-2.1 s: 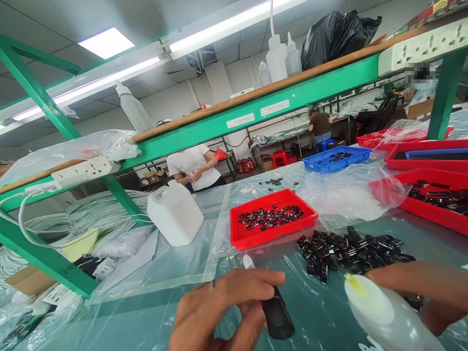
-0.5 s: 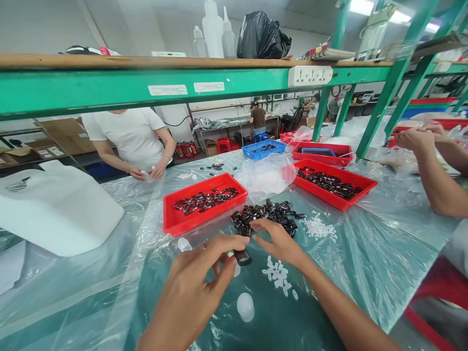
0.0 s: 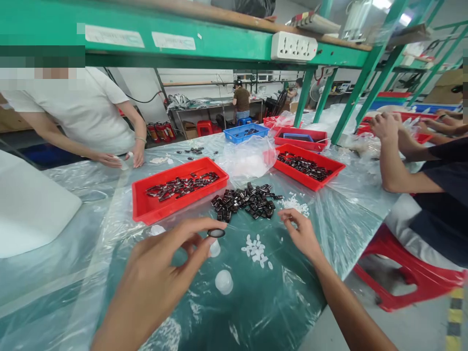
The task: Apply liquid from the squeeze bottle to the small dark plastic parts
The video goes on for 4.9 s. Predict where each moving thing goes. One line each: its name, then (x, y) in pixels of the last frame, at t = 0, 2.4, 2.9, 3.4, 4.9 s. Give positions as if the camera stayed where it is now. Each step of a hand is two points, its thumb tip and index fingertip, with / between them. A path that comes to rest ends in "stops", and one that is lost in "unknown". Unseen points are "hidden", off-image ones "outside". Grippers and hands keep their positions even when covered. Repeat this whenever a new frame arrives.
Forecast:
small dark plastic shell: (216, 233) hidden hidden hidden (200, 221)

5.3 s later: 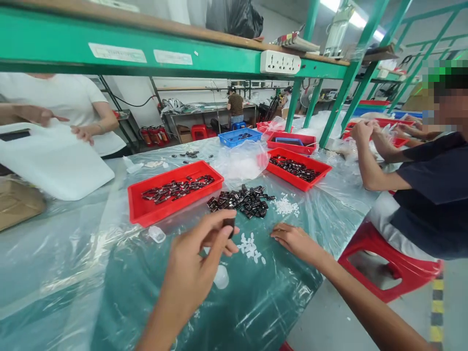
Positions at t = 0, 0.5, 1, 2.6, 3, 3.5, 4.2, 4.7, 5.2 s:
small dark plastic shell: (228, 226) (229, 244) hidden (193, 219) (188, 219) (189, 220) hidden hidden hidden
left hand: (226, 227)/(233, 215) (224, 249)/(235, 237) unknown
right hand: (271, 241)/(271, 237) (255, 200)/(254, 205) (204, 213)/(184, 215) (205, 208)/(190, 214) (208, 212)/(193, 217) (208, 215)/(197, 224) (240, 206)/(237, 204) (240, 208)/(239, 205) (221, 221)/(219, 214)

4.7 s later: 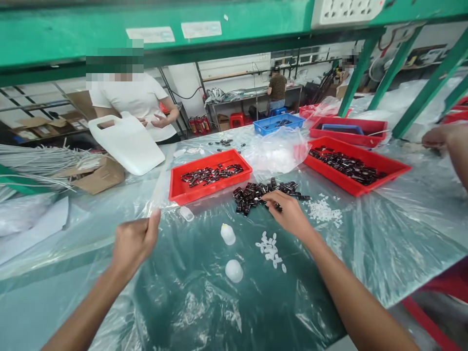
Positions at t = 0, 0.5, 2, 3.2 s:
small dark plastic shell: hidden hidden (239, 221) (224, 242)
right hand: (264, 204)/(264, 200) (245, 212)/(243, 204) (241, 237)/(241, 231) (233, 244)/(222, 237)

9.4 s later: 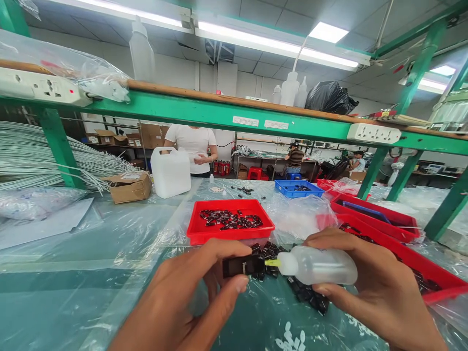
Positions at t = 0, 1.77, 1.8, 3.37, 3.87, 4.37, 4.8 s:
squeeze bottle with yellow nozzle: (318, 265) (329, 269) (328, 270) (327, 271) (329, 274) (332, 274) (333, 273)
small dark plastic shell: (243, 266) hidden hidden (249, 278) (252, 280) (255, 282) (257, 283)
right hand: (309, 279)/(311, 250) (323, 284)/(319, 249) (323, 286)/(319, 250) (321, 285)/(316, 252) (320, 287)/(314, 256) (326, 288)/(317, 259) (331, 289)/(325, 258)

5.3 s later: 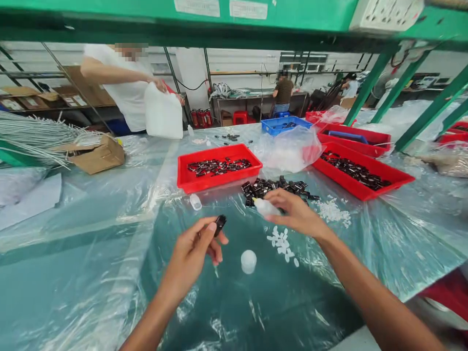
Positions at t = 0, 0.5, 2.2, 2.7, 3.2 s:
squeeze bottle with yellow nozzle: (267, 208) (241, 218) stops
small dark plastic shell: (219, 225) (203, 232) hidden (170, 184) (176, 180)
left hand: (218, 219)/(223, 221) (201, 230)/(207, 229) unknown
right hand: (263, 212)/(262, 199) (243, 220)/(241, 205) (249, 177)/(250, 163) unknown

